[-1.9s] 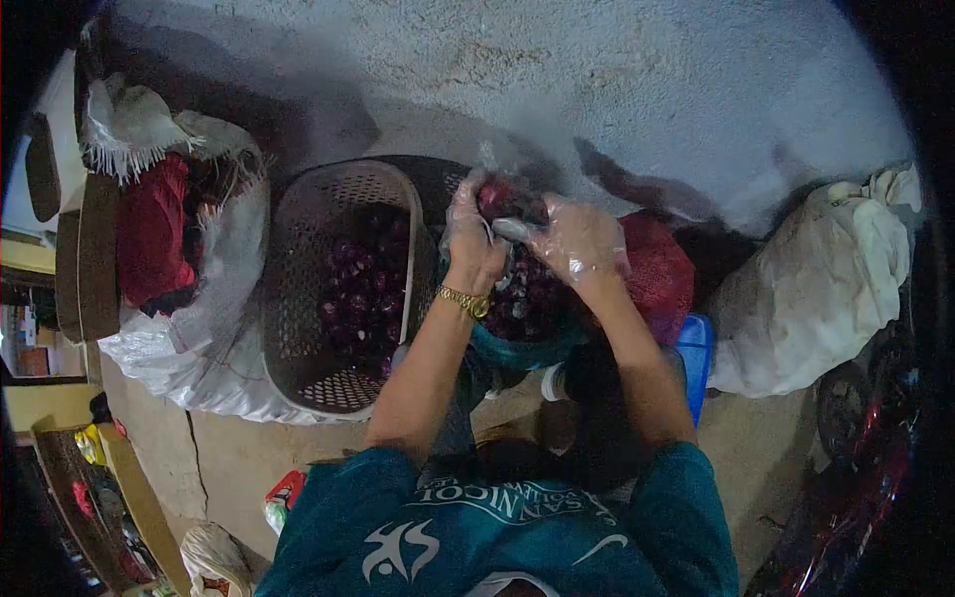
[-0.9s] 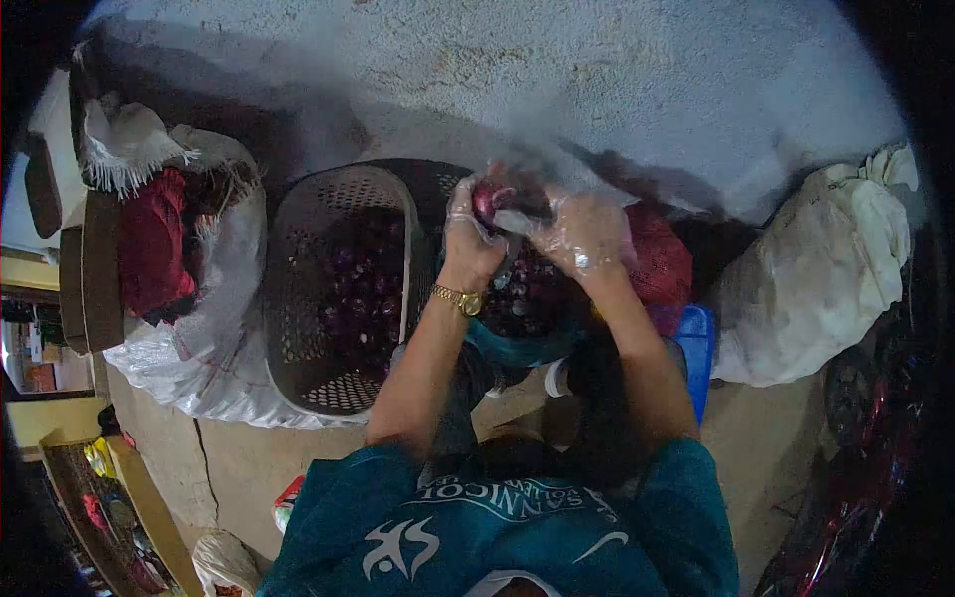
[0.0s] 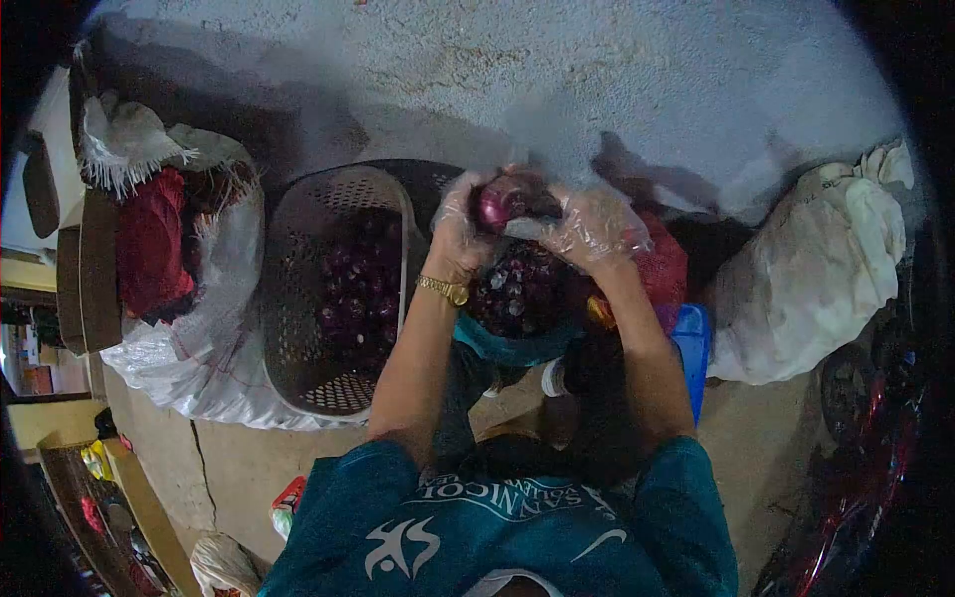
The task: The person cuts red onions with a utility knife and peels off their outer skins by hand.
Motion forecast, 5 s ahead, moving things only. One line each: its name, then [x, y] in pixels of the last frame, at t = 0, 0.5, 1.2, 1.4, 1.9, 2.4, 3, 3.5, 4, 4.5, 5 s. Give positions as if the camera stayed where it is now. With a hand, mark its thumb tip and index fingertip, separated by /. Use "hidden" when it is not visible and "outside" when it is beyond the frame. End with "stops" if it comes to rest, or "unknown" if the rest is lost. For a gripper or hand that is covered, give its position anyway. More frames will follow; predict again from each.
red onion: [503, 201] [494, 195] [495, 197] [488, 191] [482, 187] [486, 187] [486, 187] [486, 194] [514, 213] stops
utility knife with pink-red handle: [545, 206] [524, 207] [528, 206] [523, 208] [548, 285] [532, 198] [554, 199] [552, 206] [551, 206] [551, 214] [546, 213]
left hand: [479, 166]/[505, 166] [466, 168]/[488, 168] [480, 167]/[499, 170] [465, 169]/[488, 171] [450, 165]/[465, 166] [453, 166]/[480, 163] [455, 161]/[485, 160] [444, 142]/[496, 157] [507, 170]/[528, 183] [508, 168]/[529, 190] [495, 160]/[527, 185]
right hand: [511, 232]/[546, 198] [498, 222]/[526, 209] [500, 217]/[536, 210] [500, 220]/[528, 218] [508, 217]/[511, 243] [507, 201]/[522, 202] [528, 215]/[551, 190] [525, 236]/[565, 197] [519, 246]/[554, 193] [524, 246]/[549, 198] [518, 253]/[554, 200]

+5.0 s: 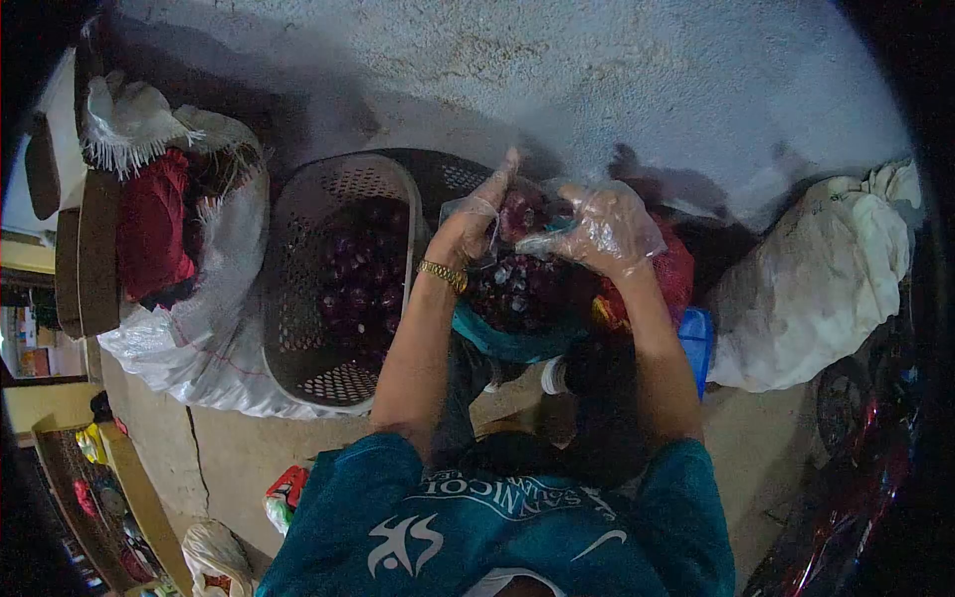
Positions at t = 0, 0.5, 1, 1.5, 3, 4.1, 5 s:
red onion: [521, 213] [524, 219] [531, 222] [540, 228] [546, 234] [525, 198] [522, 193]
left hand: [508, 154]/[538, 181] [504, 148]/[545, 197] [521, 183]/[533, 197] [525, 191]/[537, 190] [528, 201]/[545, 202] [502, 167]/[526, 173] [502, 165]/[526, 163]
right hand: [528, 249]/[566, 197] [523, 256]/[563, 208] [529, 259]/[563, 204] [533, 270]/[568, 210] [539, 269]/[578, 226] [556, 218]/[560, 229] [527, 220]/[567, 198]

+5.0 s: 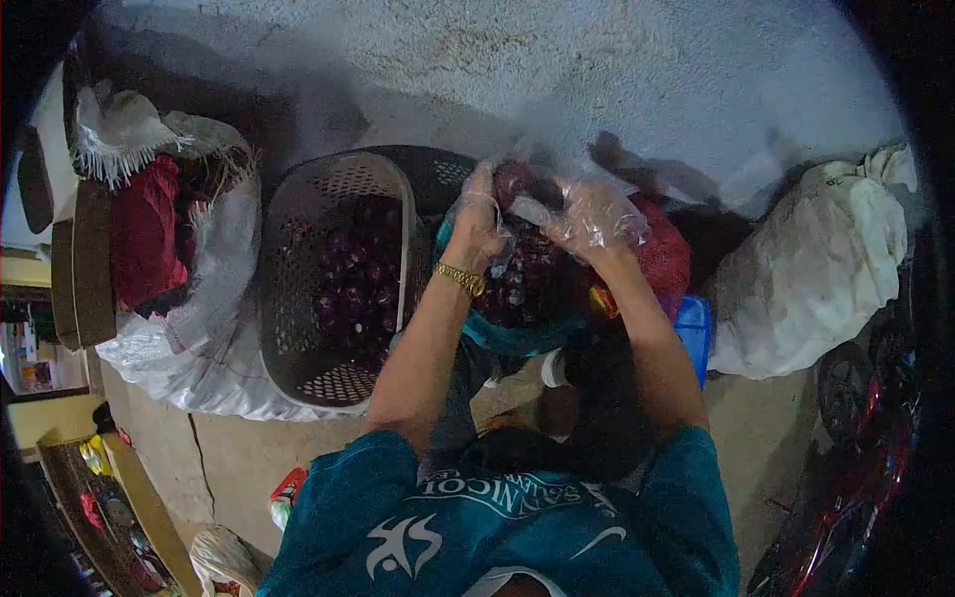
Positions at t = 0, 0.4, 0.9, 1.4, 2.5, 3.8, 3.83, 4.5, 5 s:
red onion: [515, 185] [516, 192] [497, 180] [496, 170] [520, 164] [504, 158] [515, 156] [535, 166] [532, 167]
utility knife with pink-red handle: [548, 194] [553, 201] [559, 210] [575, 224] [565, 227] [563, 189] [568, 185] [577, 212] [575, 227]
left hand: [493, 158]/[517, 155] [496, 159]/[518, 160] [468, 155]/[494, 149] [478, 141]/[500, 145] [522, 165]/[516, 136] [472, 127]/[507, 129] [482, 131]/[510, 131] [500, 167]/[482, 151] [553, 197]/[530, 142]
right hand: [521, 212]/[561, 189] [547, 199]/[565, 201] [532, 228]/[555, 216] [550, 181]/[552, 170] [552, 157]/[550, 159] [529, 167]/[534, 148] [537, 164]/[540, 151] [562, 149]/[555, 151] [561, 153]/[558, 156]

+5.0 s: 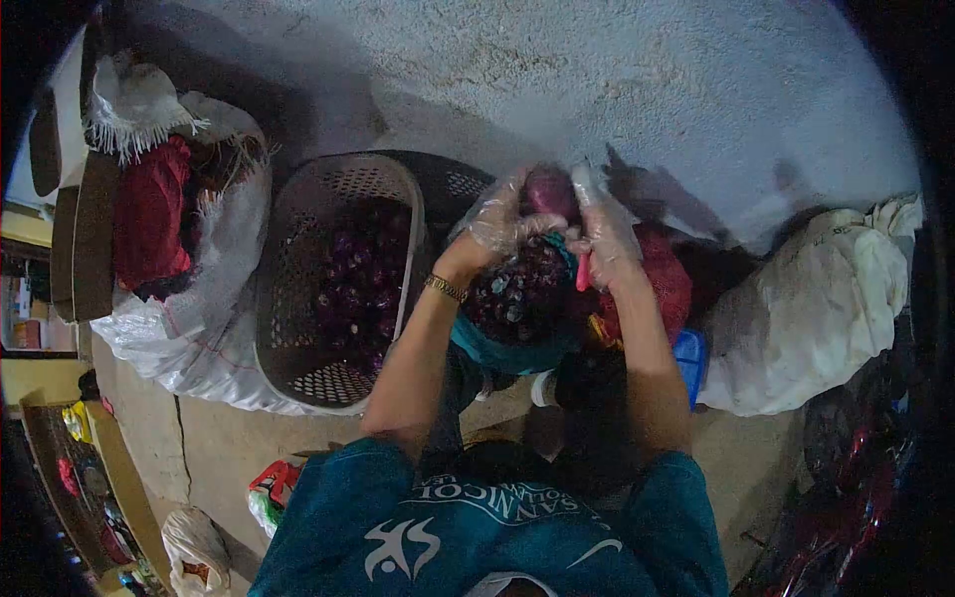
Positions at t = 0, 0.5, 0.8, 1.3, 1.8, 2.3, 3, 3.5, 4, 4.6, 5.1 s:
red onion: [548, 193] [535, 184] [518, 181] [514, 187] [515, 188] [514, 183] [511, 158] [493, 156] [491, 153] [518, 163] [515, 161]
utility knife with pink-red handle: [583, 257] [586, 232] [595, 250] [567, 200] [561, 201] [566, 200] [559, 183] [536, 184] [565, 174] [565, 181] [558, 182]
left hand: [566, 226]/[549, 167] [556, 221]/[542, 154] [543, 216]/[527, 152] [535, 224]/[527, 158] [537, 224]/[526, 161] [535, 215]/[526, 157] [487, 174]/[517, 151] [439, 172]/[509, 151] [508, 164]/[487, 128] [533, 189]/[510, 134] [535, 190]/[511, 134]
right hand: [578, 181]/[574, 183] [576, 185]/[570, 177] [587, 191]/[581, 185] [542, 227]/[573, 194] [547, 228]/[575, 191] [549, 227]/[573, 191] [517, 199]/[560, 177] [500, 200]/[546, 176] [525, 197]/[565, 163] [543, 201]/[574, 165] [537, 206]/[564, 173]

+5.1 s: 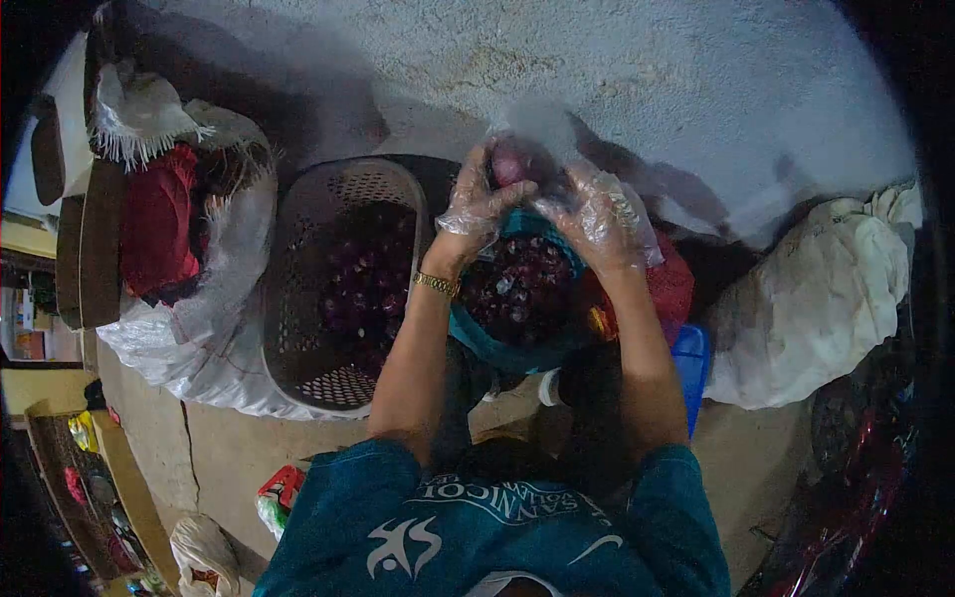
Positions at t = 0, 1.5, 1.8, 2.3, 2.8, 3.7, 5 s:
red onion: [516, 161] [508, 161] [509, 156] [516, 153] [490, 145] [518, 185] [518, 185]
left hand: [537, 189]/[512, 135] [527, 181]/[502, 136] [515, 168]/[501, 134] [483, 156]/[517, 149] [452, 143]/[501, 132] [482, 141]/[521, 165] [484, 142]/[520, 166]
right hand: [540, 205]/[565, 172] [540, 197]/[571, 176] [537, 191]/[572, 176] [523, 189]/[569, 173] [529, 189]/[579, 178] [524, 212]/[558, 185] [526, 216]/[550, 185]

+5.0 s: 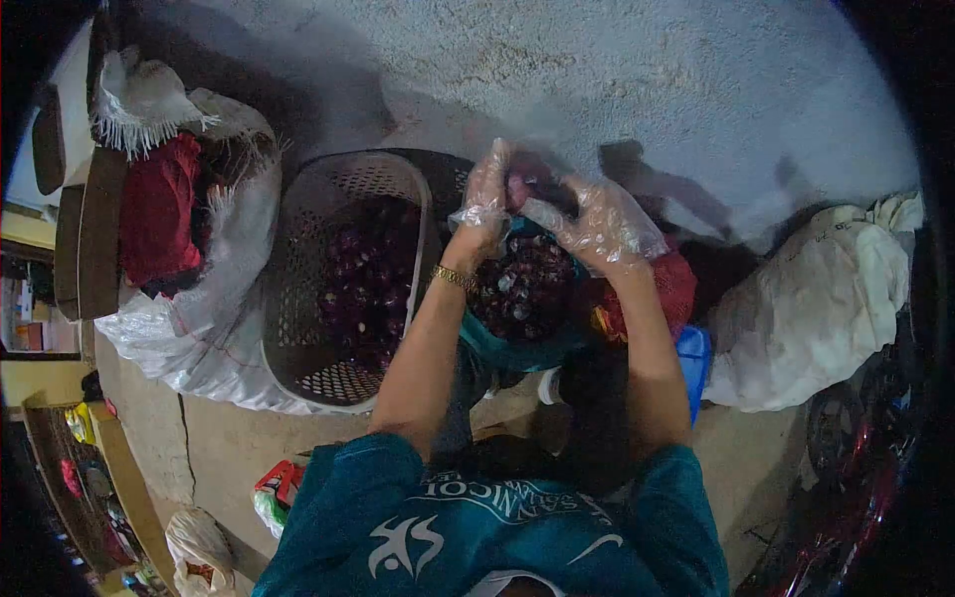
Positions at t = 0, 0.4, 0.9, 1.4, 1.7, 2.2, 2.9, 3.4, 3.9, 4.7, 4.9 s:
red onion: [527, 182] [529, 184] [525, 187] [525, 185] [529, 186] [530, 195] [492, 179] [488, 177] [490, 173] [522, 191] [521, 188]
utility knife with pink-red handle: [558, 194] [563, 201] [560, 200] [559, 198] [561, 201] [560, 221] [532, 248] [539, 247] [548, 241] [554, 199] [553, 196]
left hand: [493, 138]/[529, 163] [501, 142]/[534, 169] [494, 136]/[529, 167] [498, 139]/[530, 164] [503, 141]/[536, 164] [511, 146]/[537, 183] [453, 135]/[501, 149] [451, 142]/[499, 150] [465, 145]/[495, 143] [503, 158]/[525, 158] [497, 155]/[521, 159]
right hand: [534, 213]/[559, 183] [554, 213]/[568, 191] [535, 215]/[560, 189] [534, 214]/[557, 190] [545, 221]/[558, 196] [535, 235]/[554, 221] [515, 264]/[553, 257] [522, 273]/[551, 242] [523, 269]/[561, 242] [520, 224]/[557, 195] [523, 216]/[554, 192]

